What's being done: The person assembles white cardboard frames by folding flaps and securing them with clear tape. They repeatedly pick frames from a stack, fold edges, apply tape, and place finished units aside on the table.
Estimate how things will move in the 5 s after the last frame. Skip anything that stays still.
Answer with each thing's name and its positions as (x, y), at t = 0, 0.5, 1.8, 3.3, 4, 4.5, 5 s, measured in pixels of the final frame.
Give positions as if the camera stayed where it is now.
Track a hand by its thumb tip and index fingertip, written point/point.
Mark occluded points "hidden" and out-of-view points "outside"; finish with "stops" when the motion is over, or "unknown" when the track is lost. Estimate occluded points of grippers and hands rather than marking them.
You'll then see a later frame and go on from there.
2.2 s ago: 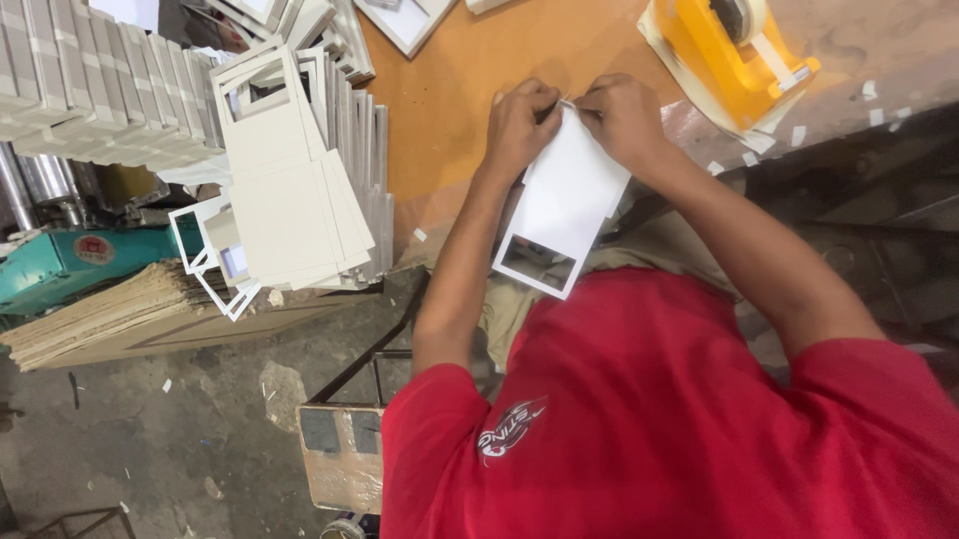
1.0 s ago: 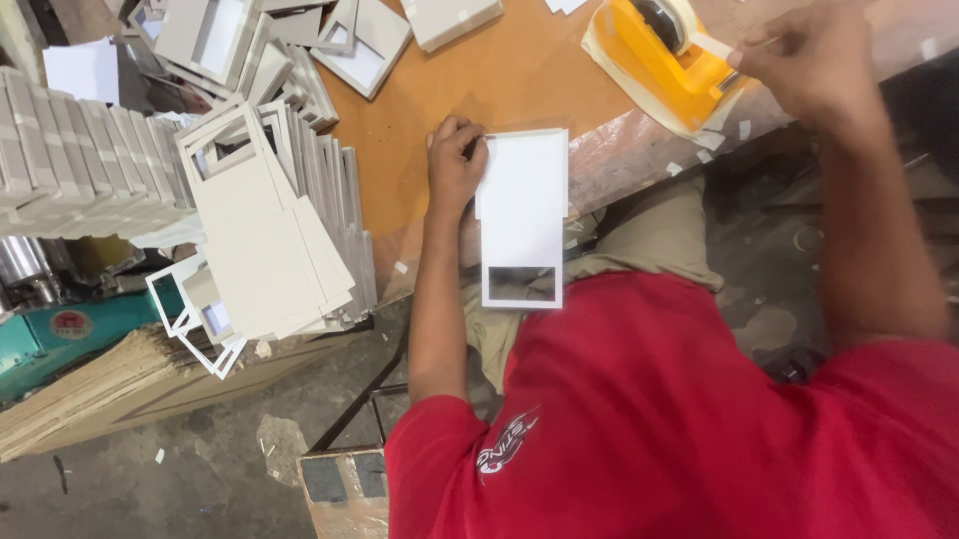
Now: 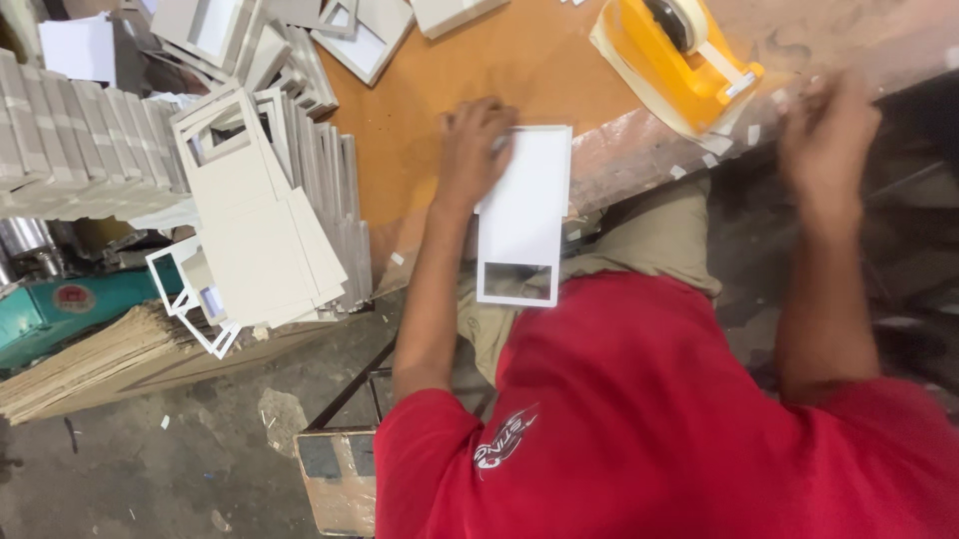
white cardboard frame box with window: (523, 214) (538, 215) (484, 193) (559, 195) (597, 176) (590, 167) (587, 166)
small piece of tape: (781, 99) (613, 150) (584, 187) hidden hidden hidden hidden
left hand: (511, 142)/(512, 120) (553, 168)/(556, 159) (567, 193)/(557, 196) (510, 122)/(510, 112) (513, 142)/(510, 134) (491, 155)/(491, 150) (489, 156)/(487, 150)
right hand: (785, 115)/(805, 106) (628, 147)/(622, 122) (592, 187)/(581, 158) (531, 127)/(533, 125) (531, 138)/(526, 130) (766, 69)/(776, 62) (792, 68)/(823, 46)

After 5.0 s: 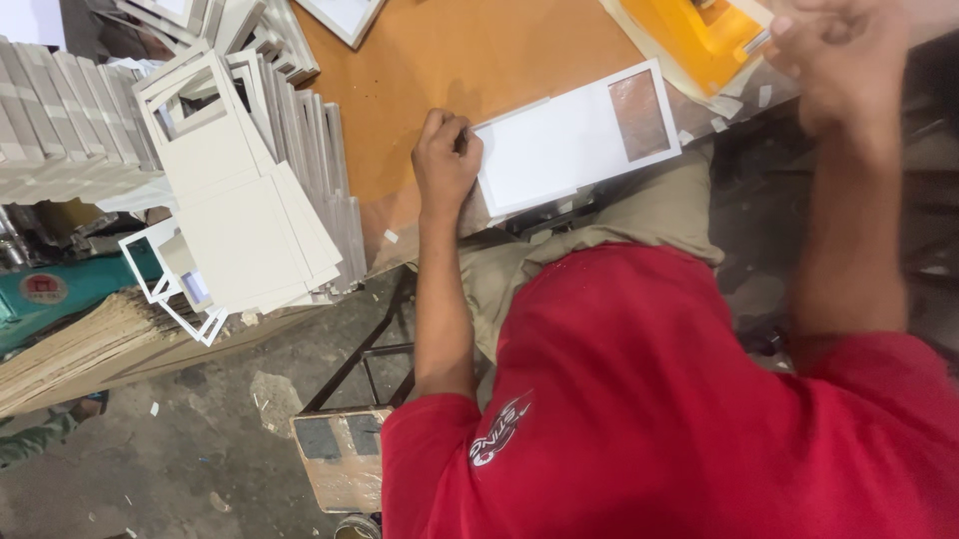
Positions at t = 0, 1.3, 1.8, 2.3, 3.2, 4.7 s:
white cardboard frame box with window: (572, 139) (552, 103) (529, 178) (520, 213) (444, 227) (572, 191)
small piece of tape: (761, 15) hidden hidden (565, 159) (527, 197) hidden
left hand: (469, 133)/(466, 127) (494, 134)/(483, 107) (490, 142)/(481, 124) (497, 200)/(493, 193) (508, 228)/(493, 230) (503, 171)/(508, 168)
right hand: (787, 25)/outside (569, 156)/(586, 140) (559, 177)/(561, 153) (585, 165)/(577, 114) (544, 193)/(533, 129) (602, 191)/(583, 160)

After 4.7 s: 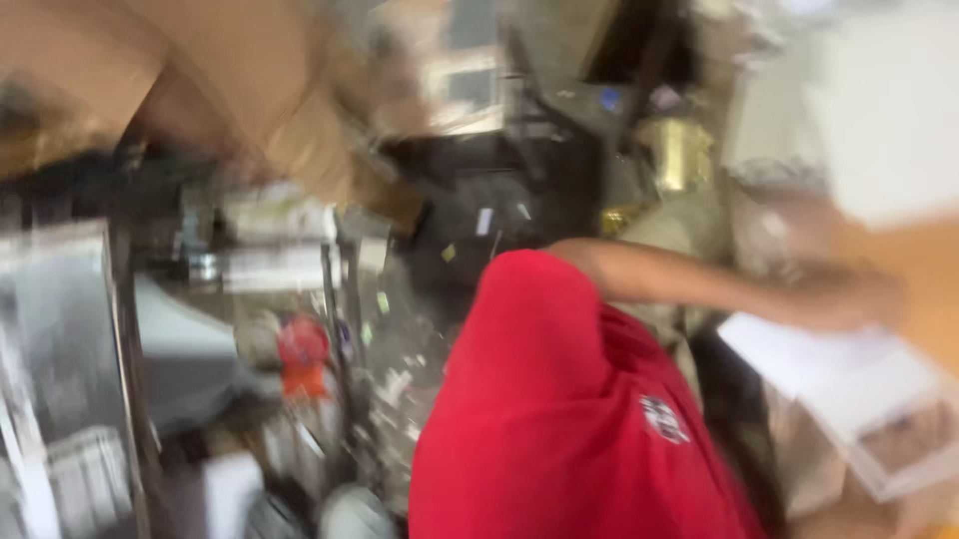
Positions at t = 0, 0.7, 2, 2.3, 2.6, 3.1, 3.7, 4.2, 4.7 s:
white cardboard frame box with window: (847, 386) (938, 326) (917, 335) (915, 328) (916, 328) outside outside outside (947, 434)
small piece of tape: hidden hidden outside outside outside (948, 485) (945, 474) (944, 474) hidden
left hand: (892, 318)/(890, 320) (958, 272)/outside outside outside outside outside outside outside outside
right hand: (830, 408)/(865, 389) (918, 342)/(949, 341) outside outside outside (948, 495)/outside (949, 489)/outside (948, 485)/outside outside

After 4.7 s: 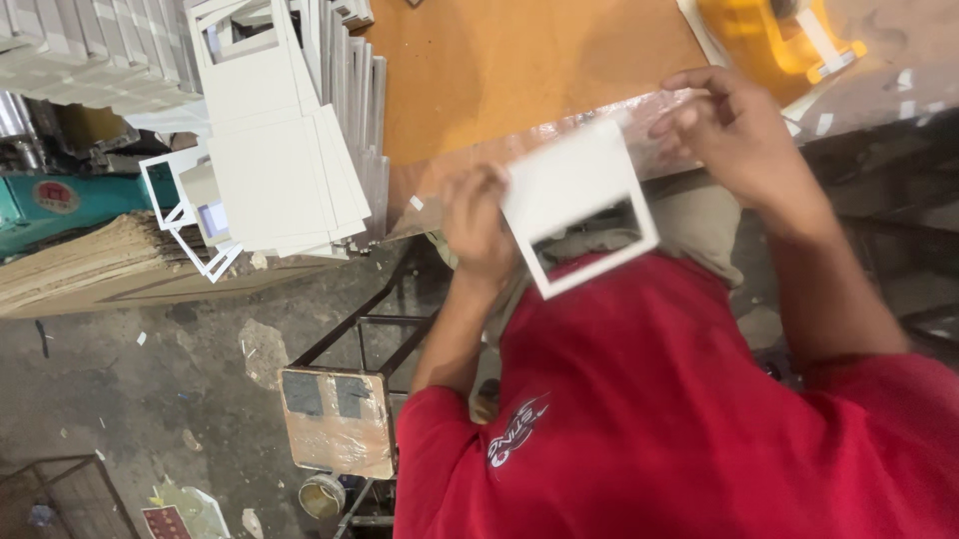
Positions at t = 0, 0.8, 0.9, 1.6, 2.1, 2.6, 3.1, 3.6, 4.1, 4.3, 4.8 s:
white cardboard frame box with window: (577, 202) (579, 152) (575, 151) (586, 151) (589, 156) (571, 132) stops
small piece of tape: hidden hidden hidden hidden hidden hidden (839, 15) (846, 50) (851, 76) (791, 93) (653, 134)
left hand: (521, 193)/(509, 185) (496, 150)/(508, 119) (511, 132)/(520, 112) (550, 114)/(554, 91) (563, 111)/(564, 101) (505, 157)/(491, 143) (647, 315)/(642, 313) (637, 313)/(631, 309) (639, 317)/(633, 316) (643, 311)/(638, 311) (619, 168)/(603, 145)
right hand: (663, 135)/(664, 93) (591, 112)/(583, 95) (589, 112)/(583, 96) (590, 120)/(580, 105) (598, 126)/(593, 108) (768, 71)/(778, 51) (854, 32)/(844, 33) (853, 65)/(848, 70) (857, 102)/(861, 91) (767, 142)/(777, 141) (658, 135)/(655, 125)

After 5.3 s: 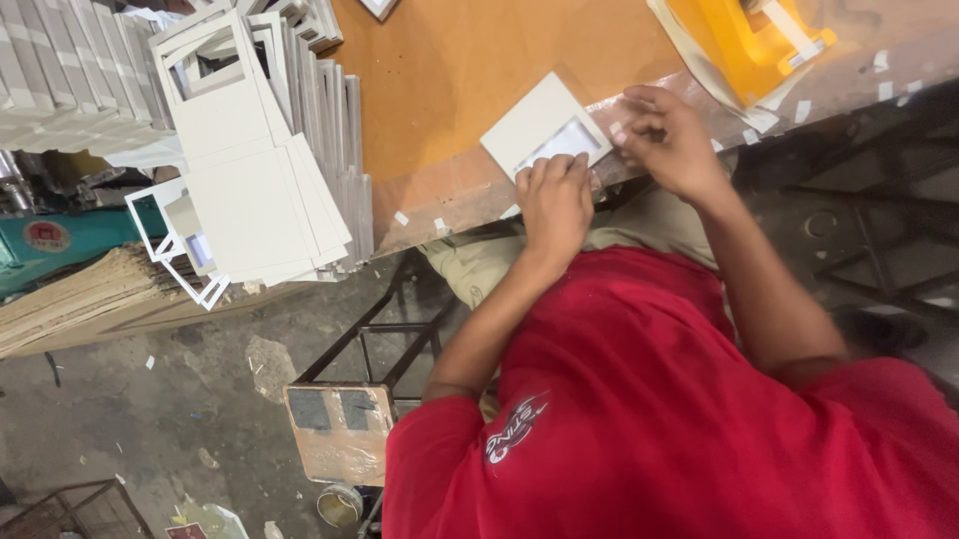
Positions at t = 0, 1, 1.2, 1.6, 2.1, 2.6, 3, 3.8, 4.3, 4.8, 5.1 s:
white cardboard frame box with window: (545, 135) (539, 137) (540, 136) (545, 135) (549, 133) (550, 133) (553, 118) (549, 125) (581, 150) (594, 138) (598, 138)
small piece of tape: (616, 130) (608, 134) (612, 137) (611, 152) (606, 152) (603, 148) (607, 149) (595, 143) (586, 138) (598, 127) (600, 126)
left hand: (588, 175)/(586, 155) (590, 170)/(582, 147) (593, 167)/(585, 149) (592, 171)/(589, 161) (594, 167)/(587, 155) (591, 173)/(589, 153) (589, 167)/(584, 148) (560, 163)/(555, 137) (578, 155)/(582, 150) (585, 143)/(587, 133) (589, 140)/(589, 130)
right hand: (619, 138)/(627, 94) (612, 139)/(619, 118) (617, 140)/(630, 116) (617, 153)/(640, 126) (611, 154)/(636, 125) (605, 150)/(631, 129) (610, 150)/(617, 138) (645, 145)/(649, 118) (604, 157)/(605, 139) (615, 143)/(618, 135) (613, 144)/(618, 132)

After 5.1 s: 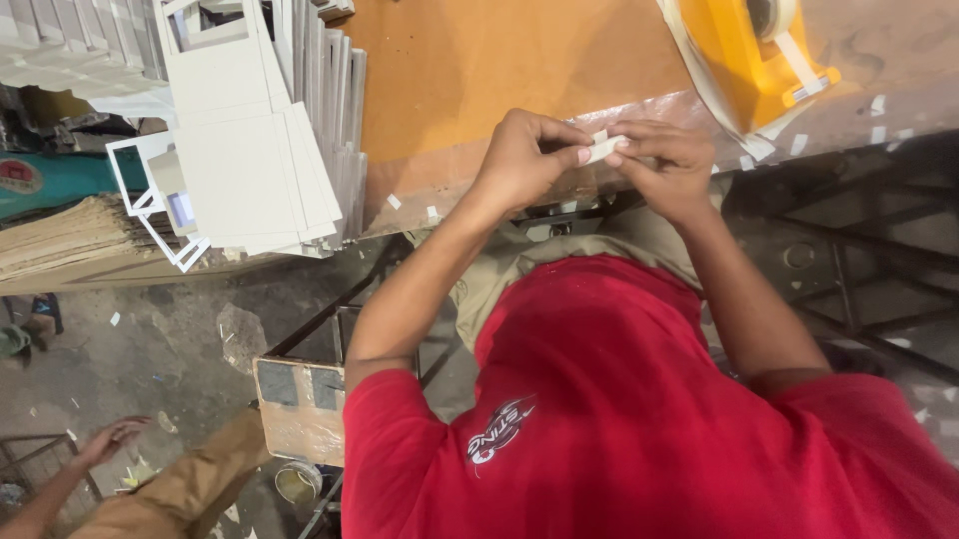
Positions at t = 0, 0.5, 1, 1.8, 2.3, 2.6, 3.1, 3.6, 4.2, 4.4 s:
white cardboard frame box with window: (598, 150) (610, 138) (612, 127) (519, 74) (525, 86) (521, 86) (525, 82) (517, 92) stops
small piece of tape: hidden hidden hidden hidden (816, 35) (809, 82) (879, 97) (566, 161) (528, 153) (522, 152)
left hand: (589, 151)/(589, 141) (607, 138)/(604, 126) (592, 162)/(605, 135) (557, 140)/(561, 113) (571, 140)/(564, 125) (569, 138)/(561, 123) (533, 159)/(522, 128) (520, 163)/(511, 147) stops
right hand: (612, 157)/(618, 145) (619, 149)/(623, 136) (621, 135)/(624, 126) (806, 83)/(815, 61) (826, 59)/(825, 60) (816, 80)/(857, 59) (884, 128)/(925, 113) (577, 161)/(602, 138) (532, 147)/(564, 138) (528, 141)/(560, 137)

